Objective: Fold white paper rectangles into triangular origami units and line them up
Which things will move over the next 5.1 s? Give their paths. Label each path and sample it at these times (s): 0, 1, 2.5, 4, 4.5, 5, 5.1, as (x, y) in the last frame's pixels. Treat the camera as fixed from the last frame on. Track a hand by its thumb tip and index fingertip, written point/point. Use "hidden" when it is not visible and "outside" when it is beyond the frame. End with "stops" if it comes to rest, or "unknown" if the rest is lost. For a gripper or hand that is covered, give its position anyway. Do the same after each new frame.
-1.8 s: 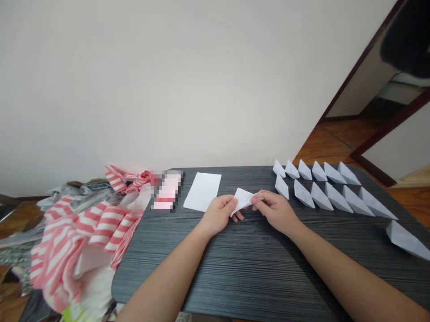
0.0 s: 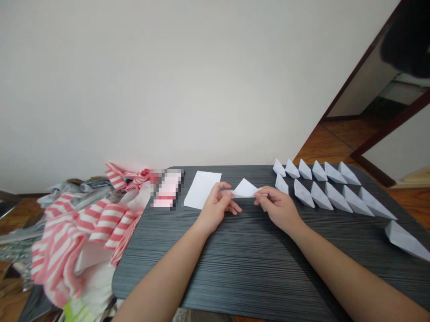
folded white origami paper: (245, 190) (247, 189) (245, 193) (242, 201) (242, 201) (245, 199) (246, 199)
left hand: (233, 192)/(233, 188) (239, 201)/(238, 201) (240, 200)/(238, 190) (245, 205)/(246, 211) (245, 206)/(248, 215) stops
right hand: (258, 195)/(256, 199) (262, 190)/(258, 194) (257, 196)/(256, 201) (252, 200)/(254, 210) (249, 205)/(252, 213) stops

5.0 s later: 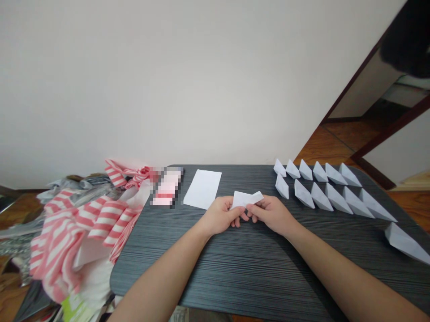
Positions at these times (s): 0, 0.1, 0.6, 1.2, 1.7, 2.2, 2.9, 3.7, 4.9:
left hand: (246, 208)/(247, 213) (247, 207)/(248, 213) (244, 204)/(245, 211) (246, 206)/(247, 212) (243, 203)/(244, 211) (239, 197)/(241, 206) (238, 198)/(244, 201) (246, 209)/(250, 204) (240, 202)/(243, 206)
right hand: (248, 205)/(250, 213) (248, 204)/(251, 212) (250, 201)/(252, 214) (247, 204)/(250, 212) (253, 200)/(252, 194) (259, 194)/(261, 195) (263, 190)/(263, 192) (256, 197)/(256, 199) (254, 201)/(245, 194)

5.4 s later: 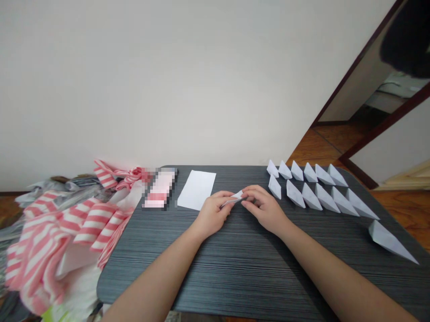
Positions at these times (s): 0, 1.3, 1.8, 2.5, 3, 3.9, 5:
folded white origami paper: (233, 199) (233, 204) (231, 203) (235, 199) (235, 200) (228, 210) (230, 215)
left hand: (234, 203)/(242, 201) (238, 206)/(239, 208) (238, 206)/(236, 199) (237, 203)/(237, 206) (239, 206)/(239, 206) (236, 203)/(237, 207) (227, 195)/(233, 193)
right hand: (246, 203)/(241, 199) (244, 204)/(243, 209) (245, 204)/(240, 201) (247, 200)/(247, 206) (246, 200)/(251, 208) (246, 206)/(240, 207) (245, 203)/(247, 210)

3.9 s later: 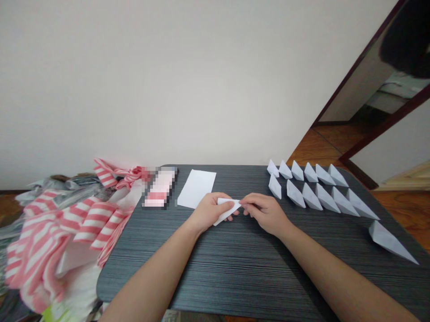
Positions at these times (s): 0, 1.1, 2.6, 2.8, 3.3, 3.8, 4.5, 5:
folded white origami paper: (228, 209) (230, 214) (234, 202) (234, 201) (235, 202) (234, 198) (234, 203) (231, 204)
left hand: (236, 202)/(237, 206) (227, 194)/(233, 192) (236, 205)/(241, 208) (235, 204)/(240, 206) (236, 205)/(242, 207) (234, 201)/(240, 203) (237, 205)/(239, 201) (237, 205)/(238, 202)
right hand: (246, 206)/(240, 206) (245, 202)/(247, 209) (245, 202)/(243, 204) (246, 200)/(243, 201) (246, 199)/(245, 197) (245, 202)/(239, 201) (244, 204)/(239, 194) (244, 204)/(242, 210)

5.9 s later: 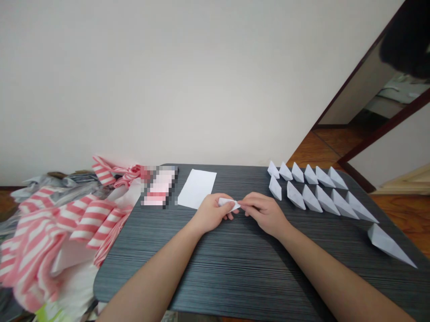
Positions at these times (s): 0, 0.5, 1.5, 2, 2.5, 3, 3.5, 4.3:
left hand: (236, 203)/(238, 205) (238, 204)/(239, 208) (238, 206)/(239, 212) (236, 205)/(239, 210) (236, 205)/(239, 209) (237, 204)/(238, 206) (229, 192)/(230, 189) (234, 197)/(236, 197)
right hand: (246, 206)/(237, 205) (244, 206)/(239, 211) (243, 208)/(243, 216) (243, 207)/(245, 216) (243, 207)/(247, 216) (243, 206)/(246, 216) (248, 201)/(248, 209) (248, 200)/(249, 208)

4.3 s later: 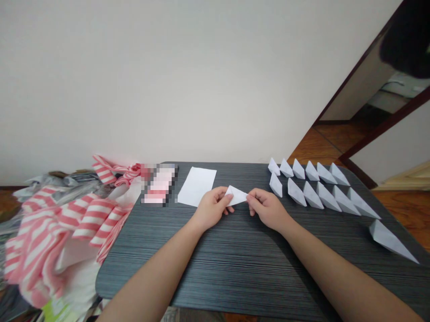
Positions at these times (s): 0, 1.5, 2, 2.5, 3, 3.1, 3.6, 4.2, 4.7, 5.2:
folded white origami paper: (236, 195) (238, 203) (237, 204) (237, 201) (239, 201) (240, 202) (241, 203) (236, 196) stops
left hand: (234, 195)/(236, 195) (242, 210)/(241, 198) (244, 213)/(243, 201) (242, 208)/(242, 193) (240, 210)/(243, 191) (241, 210)/(244, 192) (239, 208)/(242, 192) (236, 196)/(237, 195) (240, 202)/(238, 200) (239, 203)/(237, 202)
right hand: (248, 198)/(249, 206) (243, 204)/(240, 200) (243, 205)/(237, 201) (246, 202)/(241, 197) (244, 204)/(239, 205) (243, 206)/(240, 205) (246, 201)/(240, 195) (248, 204)/(235, 195) (245, 199)/(248, 210) (245, 198)/(251, 211)

